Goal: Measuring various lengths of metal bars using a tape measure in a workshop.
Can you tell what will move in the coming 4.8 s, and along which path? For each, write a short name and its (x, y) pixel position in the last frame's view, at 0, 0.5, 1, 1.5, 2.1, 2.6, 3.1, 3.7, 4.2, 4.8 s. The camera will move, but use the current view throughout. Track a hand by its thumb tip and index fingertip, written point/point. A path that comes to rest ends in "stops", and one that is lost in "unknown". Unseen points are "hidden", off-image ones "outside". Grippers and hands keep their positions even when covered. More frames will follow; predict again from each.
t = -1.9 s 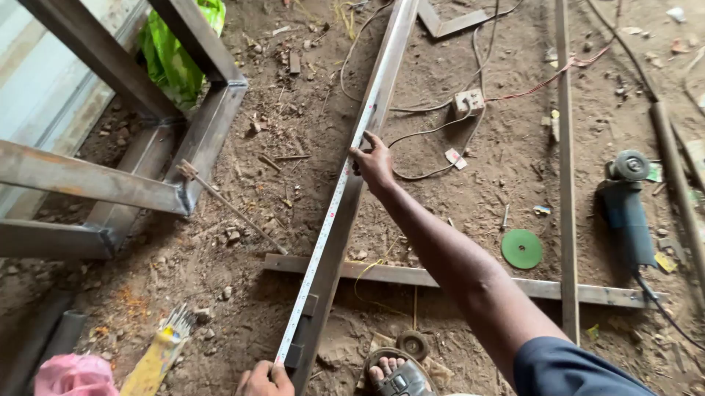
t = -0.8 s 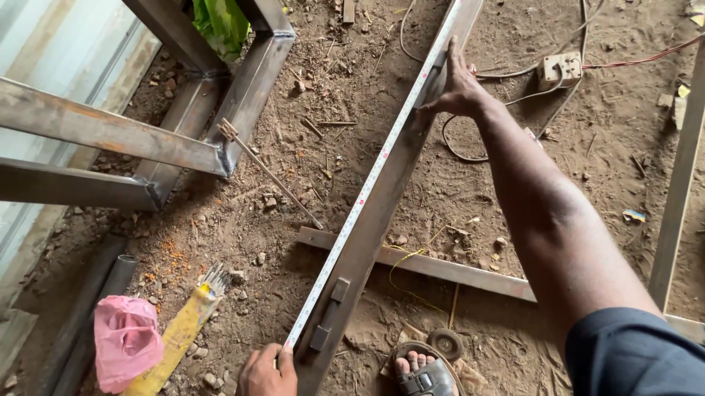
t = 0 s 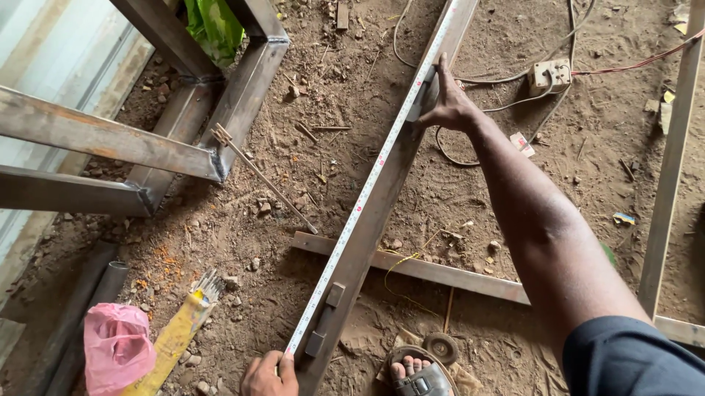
tape measure with white blade: (363, 196) (366, 196) (364, 198) (350, 235) (358, 258) (349, 270) (348, 268) (359, 266) stops
small steel hinge: (423, 97) (425, 99) (417, 100) (413, 114) (408, 134) stops
small steel hinge: (325, 319) (325, 319) (325, 319) (325, 319) hidden hidden hidden (341, 305) (341, 306) (338, 311)
left hand: (289, 359)/(284, 360) (291, 359)/(287, 361) (291, 364)/(287, 368) outside outside outside outside outside outside outside
right hand: (414, 126)/(449, 53) (412, 127)/(451, 56) (405, 130)/(445, 60) (402, 128)/(399, 132) (353, 247)/(352, 253) (339, 275)/(341, 283) (341, 273)/(341, 272) (358, 290)/(357, 272) (351, 306)/(357, 280) (346, 313)/(355, 287)

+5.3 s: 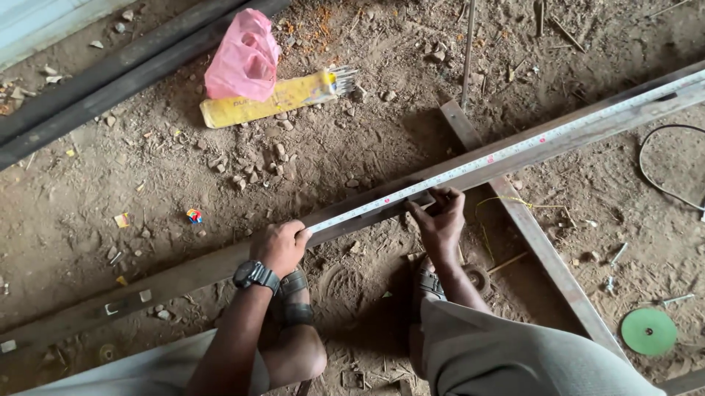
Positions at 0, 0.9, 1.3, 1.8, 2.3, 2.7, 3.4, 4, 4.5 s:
tape measure with white blade: (485, 162) (486, 150) (488, 149) (482, 153) (494, 156) (492, 160) (500, 148) (484, 146) (486, 154)
small steel hinge: (422, 201) (393, 205) stops
right hand: (410, 204)/(438, 189) (377, 241)/(378, 223) (355, 261)/(341, 225) (357, 260)/(343, 226) (363, 251)/(350, 226) (357, 255)/(352, 223) (362, 276)/(345, 264) (364, 264)/(366, 267) (353, 278)/(343, 264)

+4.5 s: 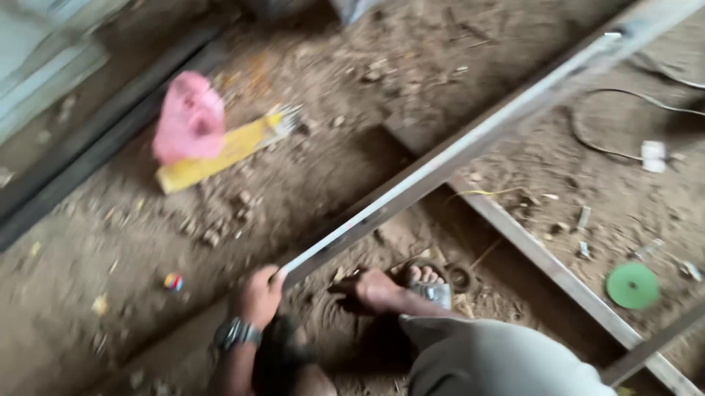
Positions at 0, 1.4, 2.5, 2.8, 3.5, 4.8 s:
tape measure with white blade: (441, 160) (439, 153) (441, 161) (442, 161) (442, 163) (98, 128)
left hand: (281, 273)/(274, 269) (286, 264)/(279, 261) (284, 269)/(280, 271) (283, 270)/(282, 273) (284, 270)/(280, 273) (243, 118)/(263, 124)

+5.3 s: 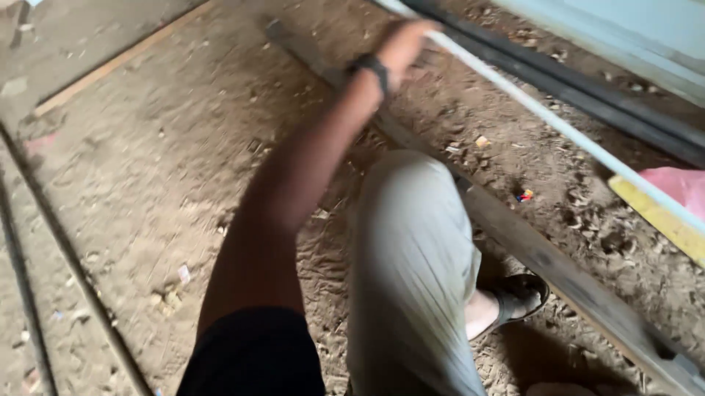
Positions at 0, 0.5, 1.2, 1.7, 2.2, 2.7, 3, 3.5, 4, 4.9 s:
tape measure with white blade: (545, 116) (454, 139) (381, 127) (385, 138) (381, 143) (382, 147) (383, 148) (383, 146) (383, 146) (445, 162)
left hand: (429, 27)/(436, 44) (374, 91)/(373, 108) (375, 120)/(365, 117) (369, 133)/(360, 131) (361, 135)/(358, 131) (356, 123)/(353, 129) (354, 121)/(348, 124) (347, 114)/(344, 122) (348, 116)/(344, 123) (470, 219)/(431, 188)

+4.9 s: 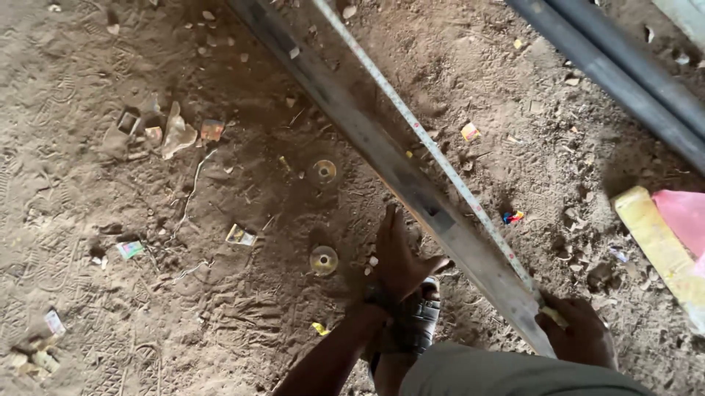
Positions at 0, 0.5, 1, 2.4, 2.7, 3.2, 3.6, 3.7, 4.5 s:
tape measure with white blade: (424, 137) (434, 166) (416, 168) (399, 171) (400, 176) (395, 173) (391, 172) (391, 172) (392, 184)
small steel hinge: (426, 206) (435, 212) (434, 208) (424, 219) (423, 221) (421, 222) (432, 242) (435, 245) (442, 251)
left hand: (446, 256)/(401, 208) (456, 244)/(409, 180) (459, 239)/(408, 177) (454, 246)/(405, 188) (453, 246)/(405, 189) (455, 246)/(402, 192) (465, 266)/(412, 207) (468, 269)/(415, 210) (469, 276)/(419, 216)
right hand: (540, 319)/(547, 297) (567, 326)/(569, 310) (526, 314)/(536, 299) (518, 324)/(527, 314) (517, 326)/(525, 317) (512, 326)/(518, 316) (504, 326)/(512, 316) (503, 324)/(511, 315) (500, 320)/(508, 311)

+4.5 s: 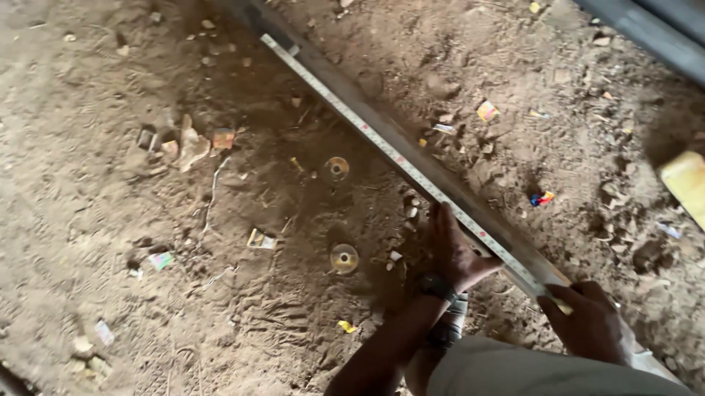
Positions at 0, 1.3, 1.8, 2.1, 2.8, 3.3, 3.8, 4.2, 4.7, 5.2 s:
tape measure with white blade: (410, 171) (401, 159) (400, 155) (405, 149) outside (555, 292) (548, 284) (566, 291) (595, 310) (673, 336)
small steel hinge: (471, 233) (472, 239) (474, 242) (470, 232) (459, 211) stops
left hand: (503, 258)/(440, 202) (517, 264)/(449, 208) (514, 272)/(453, 213) (522, 277)/(458, 214) (573, 349)/(590, 281) (470, 223)/(471, 213) (460, 202)/(455, 189) (463, 200)/(463, 189) (480, 209)/(471, 188) (544, 236)/(545, 211)
right hand: (543, 300)/(551, 289) (548, 305)/(556, 293) (545, 307)/(553, 296) (551, 308)/(560, 296) (583, 289)/(569, 284) (557, 291)/(535, 293) (572, 295)/(549, 294) (575, 302)/(560, 301) (608, 317)/(580, 312) (673, 329)/(636, 321)

